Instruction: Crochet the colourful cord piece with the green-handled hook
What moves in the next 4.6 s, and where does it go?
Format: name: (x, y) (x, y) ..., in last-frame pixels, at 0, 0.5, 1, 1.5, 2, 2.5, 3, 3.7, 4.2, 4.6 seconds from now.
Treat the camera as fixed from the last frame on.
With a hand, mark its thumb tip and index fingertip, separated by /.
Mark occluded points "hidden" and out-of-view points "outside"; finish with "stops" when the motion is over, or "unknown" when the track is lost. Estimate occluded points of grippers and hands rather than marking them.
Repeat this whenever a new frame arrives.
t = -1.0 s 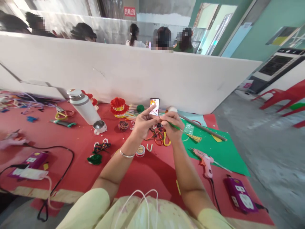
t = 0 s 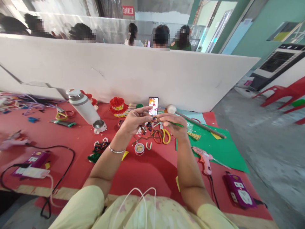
green-handled crochet hook: (177, 124) (179, 125) (168, 128) (174, 122) (172, 125) (175, 124) (177, 124) (172, 126) (176, 119) (177, 121)
left hand: (154, 118)/(153, 108) (152, 122)/(155, 112) (159, 117)/(156, 105) (158, 118)/(157, 108) (158, 118)/(157, 109) (155, 121)/(156, 114) (152, 122)/(155, 115) (158, 118)/(157, 108) (158, 123)/(159, 117) (154, 124)/(159, 121)
right hand: (162, 124)/(160, 119) (165, 125)/(161, 124) (157, 120)/(156, 114) (162, 120)/(160, 116) (161, 122)/(159, 117) (162, 126)/(160, 120) (164, 127)/(161, 122) (157, 120)/(157, 116) (168, 117)/(162, 119) (163, 121)/(161, 122)

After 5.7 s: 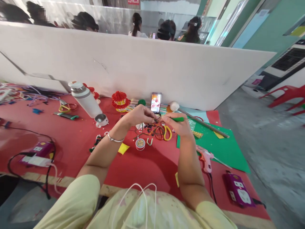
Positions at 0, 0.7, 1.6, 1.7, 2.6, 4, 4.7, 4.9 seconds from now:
left hand: (154, 122)/(158, 120) (159, 116)/(157, 114) (156, 121)/(158, 107) (157, 120)/(158, 108) (163, 111)/(159, 99) (157, 111)/(155, 103) stops
right hand: (162, 118)/(159, 121) (165, 117)/(161, 115) (169, 116)/(163, 118) (168, 116)/(163, 118) (165, 115)/(164, 111) (161, 122)/(159, 116) (166, 120)/(163, 115) (166, 117)/(163, 113)

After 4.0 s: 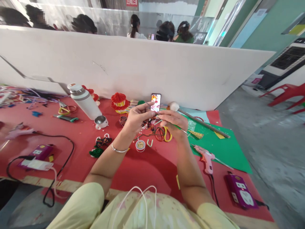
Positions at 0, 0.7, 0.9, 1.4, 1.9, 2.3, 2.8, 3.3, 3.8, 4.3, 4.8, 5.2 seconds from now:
green-handled crochet hook: (176, 126) (179, 123) (179, 121) (181, 124) (182, 124) (175, 122) (178, 118) (178, 119) (180, 123) (180, 124) (176, 123) (176, 116)
left hand: (156, 113)/(155, 104) (155, 114)/(155, 105) (156, 115)/(155, 104) (155, 117)/(157, 107) (153, 119)/(158, 110) (159, 117)/(160, 106) (159, 115)/(160, 108) (161, 112)/(158, 105) (159, 114)/(159, 108) (156, 117)/(158, 112) (165, 114)/(161, 105) (163, 116)/(162, 113)
right hand: (160, 123)/(159, 117) (166, 122)/(162, 117) (166, 119)/(162, 114) (165, 123)/(163, 119) (168, 123)/(163, 123) (164, 119)/(160, 116) (167, 117)/(165, 112) (168, 118)/(165, 113) (166, 123)/(164, 116) (167, 126)/(164, 121) (161, 120)/(160, 114) (164, 112)/(161, 114)

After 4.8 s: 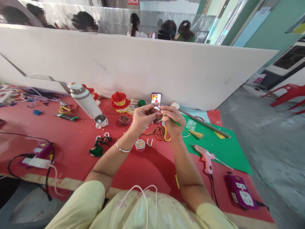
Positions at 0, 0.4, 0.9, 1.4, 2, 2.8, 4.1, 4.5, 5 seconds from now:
green-handled crochet hook: (176, 123) (176, 116) (169, 100) stops
left hand: (164, 114)/(161, 104) (163, 115)/(162, 112) (159, 106)/(155, 108) (158, 106)/(154, 109) (159, 106)/(156, 109) (159, 106)/(156, 108) (160, 107)/(159, 108) stops
right hand: (160, 119)/(160, 113) (164, 111)/(161, 113) (160, 112)/(160, 109) (162, 110)/(161, 111) (163, 110)/(164, 110) (164, 110)/(163, 108) (165, 110)/(165, 110) stops

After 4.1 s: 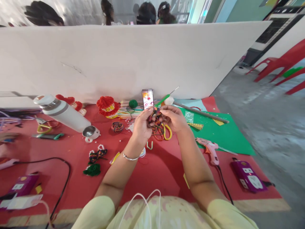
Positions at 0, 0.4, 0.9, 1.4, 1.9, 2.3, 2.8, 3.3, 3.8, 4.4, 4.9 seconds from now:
green-handled crochet hook: (163, 100) (163, 100) (163, 99) (163, 100) (170, 105) (180, 101) (184, 101) (170, 108) stops
left hand: (154, 109)/(152, 109) (154, 109)/(153, 109) (155, 109)/(153, 108) (155, 109)/(154, 108) (161, 111)/(159, 110) (162, 114)/(157, 107) (161, 115)/(157, 106) (157, 112)/(153, 104) (156, 109)/(153, 104) (158, 112)/(154, 104) (158, 113)/(155, 103)
right hand: (160, 111)/(160, 111) (161, 111)/(161, 111) (161, 111)/(161, 110) (162, 110)/(162, 110) (165, 104)/(163, 105) (177, 98)/(172, 102) (181, 98)/(176, 100) (158, 112)/(158, 110) (160, 111)/(161, 111) stops

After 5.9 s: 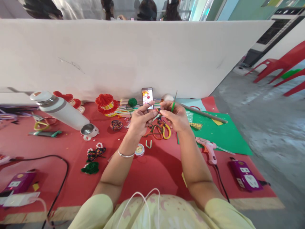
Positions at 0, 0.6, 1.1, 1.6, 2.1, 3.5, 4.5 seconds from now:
green-handled crochet hook: (173, 106) (174, 106) (174, 105) (173, 106) (176, 105) (180, 106) (174, 108)
left hand: (159, 112)/(156, 103) (159, 113)/(157, 104) (159, 113)/(157, 105) (159, 113)/(157, 104) (159, 112)/(156, 103) (158, 112)/(158, 110) (157, 112)/(155, 110)
right hand: (161, 111)/(161, 105) (161, 111)/(161, 106) (160, 111)/(161, 106) (159, 111)/(160, 106) (167, 104)/(163, 104) (180, 98)/(169, 105) (171, 101)/(164, 106)

